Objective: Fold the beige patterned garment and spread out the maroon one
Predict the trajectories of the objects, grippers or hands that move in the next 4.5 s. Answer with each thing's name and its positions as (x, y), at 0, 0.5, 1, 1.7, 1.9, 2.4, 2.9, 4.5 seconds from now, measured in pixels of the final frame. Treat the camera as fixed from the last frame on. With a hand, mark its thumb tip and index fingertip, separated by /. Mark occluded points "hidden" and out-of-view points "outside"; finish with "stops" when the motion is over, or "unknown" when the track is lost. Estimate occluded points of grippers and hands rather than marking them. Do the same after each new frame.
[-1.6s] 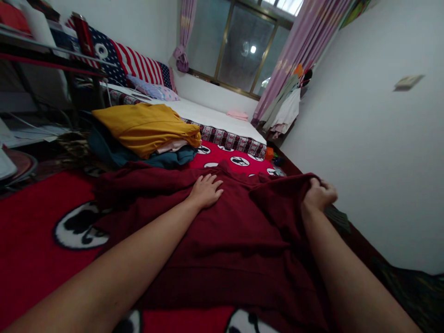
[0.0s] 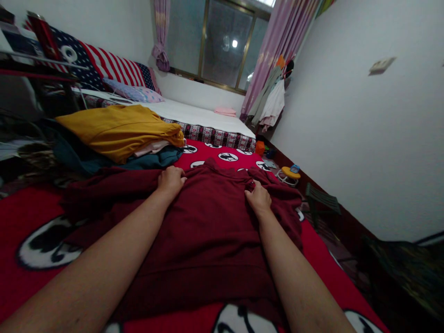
maroon sweatshirt: (210, 233) (210, 232) (211, 233) (212, 235) (213, 213) (217, 192) (217, 195) (206, 234)
left hand: (185, 178)/(185, 177) (181, 167)/(185, 166) (189, 171)/(186, 166) (191, 172)/(191, 167) (192, 155)/(193, 149) (202, 200)/(205, 194) (190, 231)/(206, 222) (153, 214)/(163, 198)
right hand: (246, 191)/(251, 182) (259, 185)/(258, 184) (252, 186)/(263, 178) (253, 181)/(252, 183) (261, 163)/(259, 166) (255, 202)/(253, 192) (269, 251)/(262, 231) (289, 267)/(278, 257)

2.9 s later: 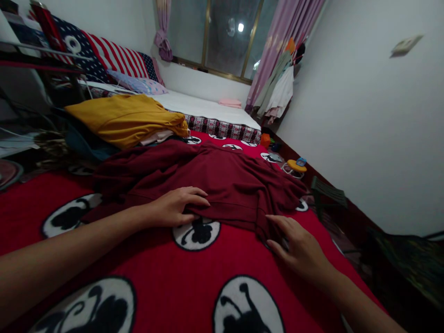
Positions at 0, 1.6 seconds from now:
maroon sweatshirt: (221, 183) (210, 218)
left hand: (195, 216)/(210, 208) (159, 198)/(169, 184)
right hand: (271, 237)/(265, 218) (290, 251)/(280, 242)

